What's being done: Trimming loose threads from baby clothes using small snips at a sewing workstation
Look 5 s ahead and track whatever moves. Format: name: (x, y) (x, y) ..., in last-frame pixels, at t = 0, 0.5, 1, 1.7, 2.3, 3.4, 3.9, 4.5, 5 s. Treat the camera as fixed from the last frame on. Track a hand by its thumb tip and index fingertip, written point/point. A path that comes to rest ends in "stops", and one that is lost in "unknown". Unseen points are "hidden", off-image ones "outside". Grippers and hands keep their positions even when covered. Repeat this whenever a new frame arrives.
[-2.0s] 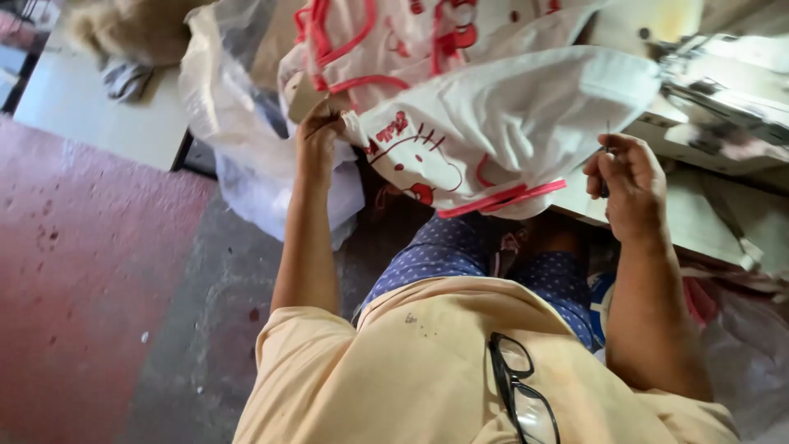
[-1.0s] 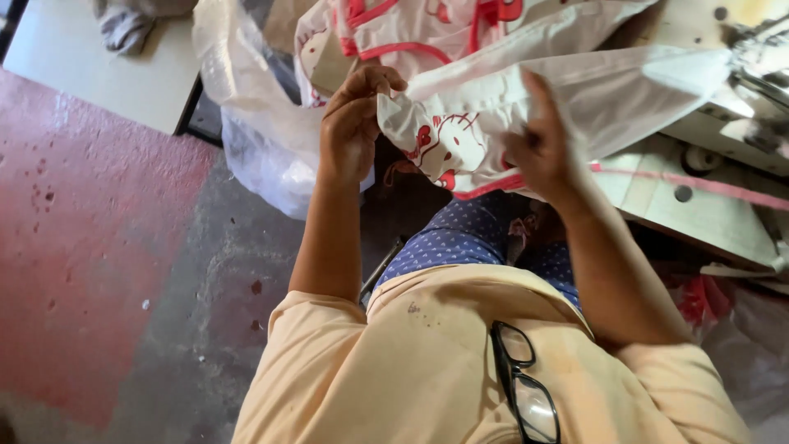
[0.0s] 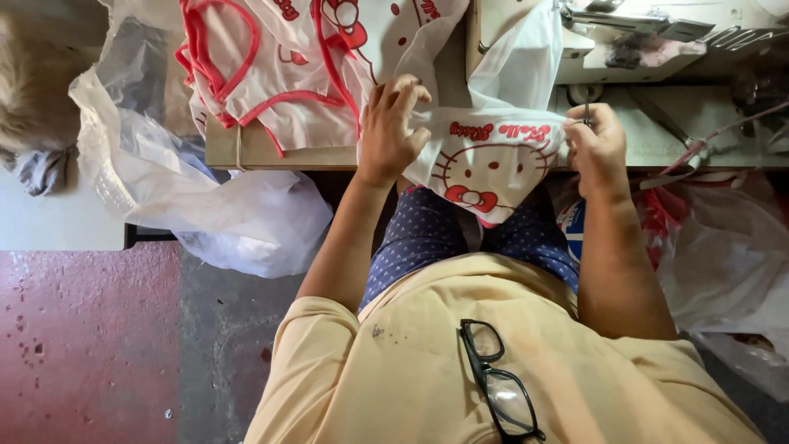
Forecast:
white Hello Kitty baby top with red trim: (493, 148) (482, 157) (481, 158) (476, 164) (478, 158) (482, 157) (478, 161) (480, 155) (473, 156)
small black thread snips: (587, 116) (526, 114) (470, 112) (448, 114) (476, 100) (474, 102) (459, 120) (491, 106) (474, 111)
left hand: (415, 132)/(423, 102) (423, 135)/(422, 121) (430, 110)/(422, 118) (433, 106)/(434, 105) (426, 125)/(436, 106) (415, 110)/(414, 118) (425, 92)/(419, 101) (425, 138)/(433, 106) (429, 134)/(441, 101)
right hand: (570, 126)/(569, 119) (487, 107)/(480, 107) (470, 121)/(467, 108) (446, 120)/(447, 111) (470, 103)/(465, 102) (473, 107)/(470, 103) (452, 127)/(451, 108) (476, 113)/(478, 93) (476, 123)/(485, 117)

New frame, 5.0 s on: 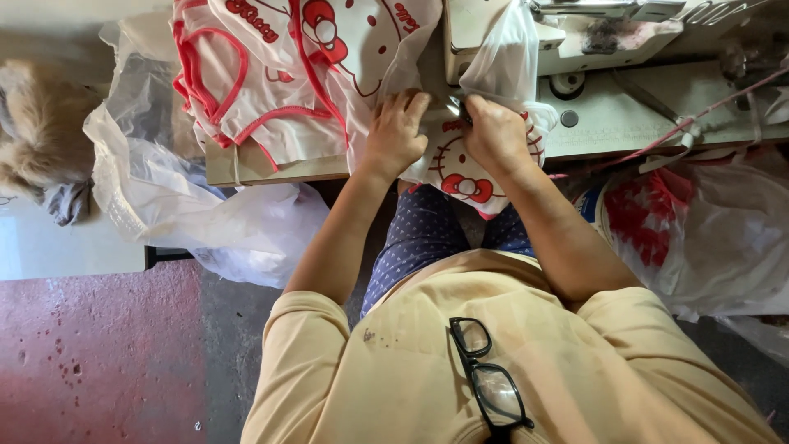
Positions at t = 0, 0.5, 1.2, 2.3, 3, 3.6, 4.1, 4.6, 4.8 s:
white Hello Kitty baby top with red trim: (464, 154) (465, 155) (465, 147) (475, 142) (480, 146) (500, 139) stops
small black thread snips: (461, 110) (473, 103) (488, 96) hidden hidden (618, 99) (525, 167) (519, 146) (518, 145)
left hand: (418, 137)/(426, 103) (424, 106)/(422, 116) (428, 114)/(427, 121) (419, 108)/(412, 117) (436, 128)/(442, 126) (471, 130)/(470, 137) (474, 135)/(479, 139) (481, 142)/(487, 145) (481, 145)/(488, 148)
right hand: (464, 121)/(472, 115) (462, 105)/(478, 95) (466, 107)/(470, 91) (520, 68)/(519, 75) (502, 105)/(500, 105) (602, 81)/(601, 86) (517, 165)/(520, 157) (513, 152)/(514, 148) (513, 149)/(513, 148)

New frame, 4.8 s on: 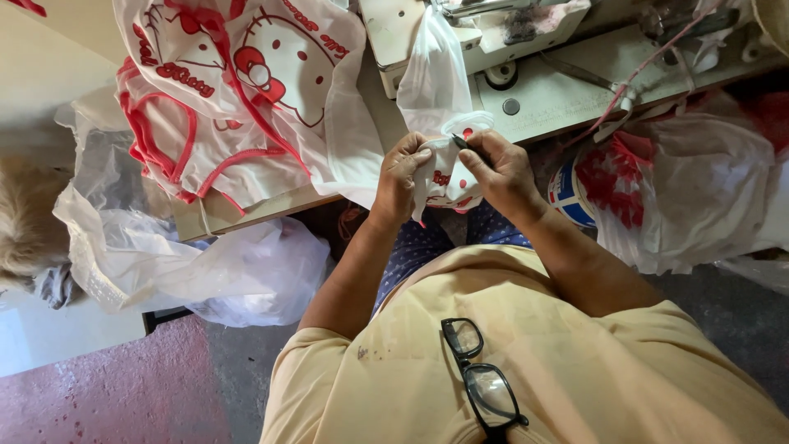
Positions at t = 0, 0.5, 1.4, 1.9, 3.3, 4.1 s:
white Hello Kitty baby top with red trim: (444, 148) (454, 151) (465, 149) (468, 153) (464, 151) (457, 154)
small black thread snips: (465, 146) (488, 141) (499, 101) (473, 130) (512, 128) (490, 152)
left hand: (430, 153)/(436, 154) (439, 152)/(447, 156) (445, 145)/(471, 113) (443, 153)/(478, 110) (440, 149)/(452, 111) (432, 151)/(441, 117)
right hand: (460, 150)/(460, 149) (470, 149)/(468, 130) (478, 103)/(479, 108) (466, 136)/(461, 128) (497, 154)/(493, 146) (475, 169)/(465, 159)

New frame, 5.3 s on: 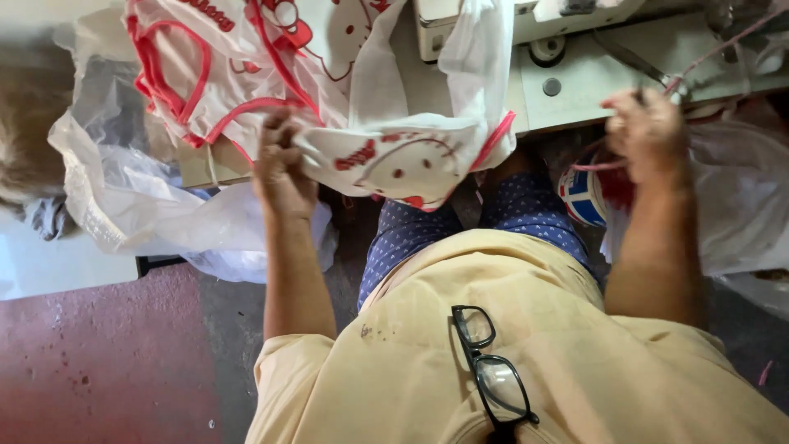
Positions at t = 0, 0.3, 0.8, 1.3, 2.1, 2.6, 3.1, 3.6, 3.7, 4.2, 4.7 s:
white Hello Kitty baby top with red trim: (419, 148) (351, 134) (334, 118) (329, 115) (334, 123) (334, 123) (336, 121) (331, 121) (328, 117) (308, 140) (412, 140)
small black thread snips: (641, 99) (666, 119) hidden hidden (550, 73) (567, 87) (483, 76) outside outside (478, 57) (550, 76)
long pink binding strip: (666, 92) (668, 99) (663, 108) (658, 118) (666, 97) stops
left hand: (304, 162)/(286, 113) (189, 154)/(161, 120) (162, 142)/(128, 118) (166, 143)/(140, 118) outside (332, 100)/(328, 69) (408, 60)/(399, 12) (408, 18)/outside (402, 41)/outside (437, 73)/(440, 58) (306, 152)/(302, 128)
right hand: (619, 96)/(605, 106) (655, 127)/(646, 140) (652, 122)/(631, 137) (670, 117)/(661, 119) (539, 89)/(552, 56) (554, 99)/(570, 75) (476, 90)/(483, 62) (514, 4)/outside outside (458, 76)/(464, 63) (542, 72)/(550, 51)

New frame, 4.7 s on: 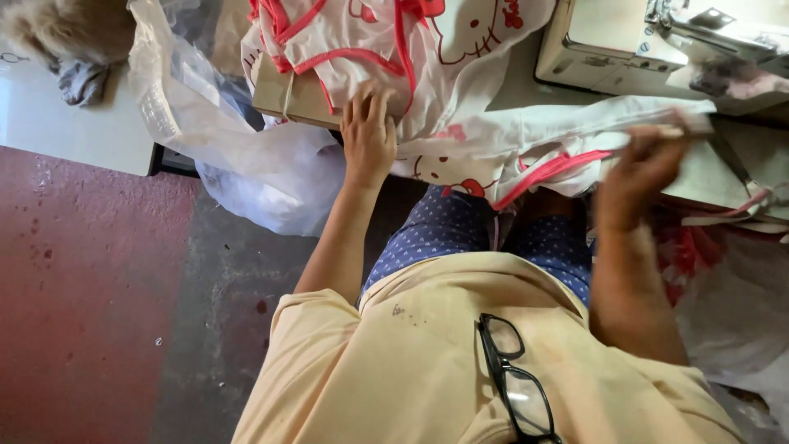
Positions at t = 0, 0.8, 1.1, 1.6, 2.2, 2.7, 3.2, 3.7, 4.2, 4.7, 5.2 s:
white Hello Kitty baby top with red trim: (518, 148) (522, 164) (514, 154) (564, 137) (616, 135) (606, 138) (603, 142) (599, 151) (579, 157) stops
small black thread snips: (660, 138) (628, 100) (496, 149) (670, 115) (638, 115) (625, 122) (609, 83) (626, 106) (628, 122) (634, 122) (598, 135)
left hand: (382, 118)/(390, 94) (400, 178)/(432, 169) (446, 144)/(461, 134) (471, 82)/(488, 76) (523, 89)/(545, 71) (508, 104)/(548, 62) (557, 93)/(575, 59) (549, 87)/(551, 96) (520, 97)/(524, 98) stops
right hand: (655, 131)/(669, 115) (611, 100)/(615, 119) (491, 155)/(509, 129) (637, 129)/(640, 121) (639, 109)/(646, 94) (612, 104)/(631, 82) (588, 90)/(585, 108) (610, 126)/(606, 118) (597, 141)/(600, 133) (607, 141)/(599, 126) (586, 148)/(596, 128)

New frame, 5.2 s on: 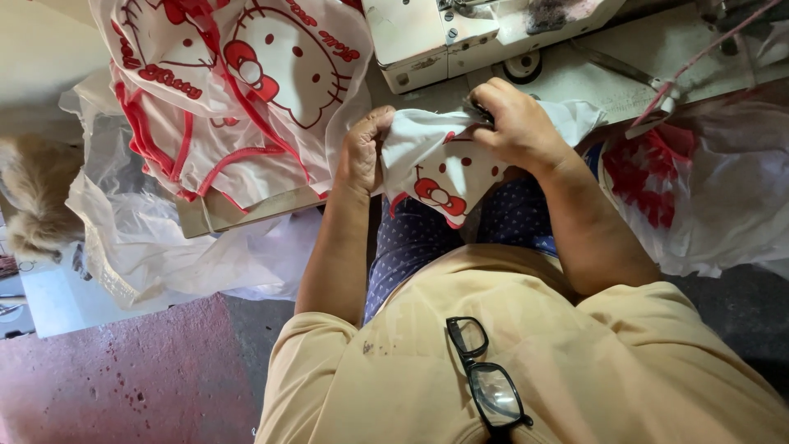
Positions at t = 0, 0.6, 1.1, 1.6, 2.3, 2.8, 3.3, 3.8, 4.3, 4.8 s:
white Hello Kitty baby top with red trim: (446, 160) (450, 149) (448, 147) (447, 147) (455, 147) (434, 153) (427, 146) (402, 153) (401, 150) (410, 154)
small black thread snips: (480, 113) (497, 74) (498, 69) (499, 71) (503, 71) (480, 100) (479, 94) (437, 121) (425, 173) (448, 154)
left hand: (389, 118)/(397, 109) (383, 125)/(378, 129) (379, 124)/(377, 128) (375, 125)/(372, 131) (392, 119)/(390, 133) (366, 104)/(363, 115) (351, 96)/(344, 111) (381, 129)/(365, 88) (400, 138)/(388, 97) (412, 149)/(414, 107)
right hand: (475, 131)/(476, 108) (484, 93)/(500, 103) (479, 85)/(487, 91) (479, 85)/(487, 90) (495, 84)/(487, 88) (474, 114)/(489, 110) (471, 105)/(480, 110) (440, 118)/(438, 111) (412, 175)/(412, 163) (443, 135)/(432, 135)

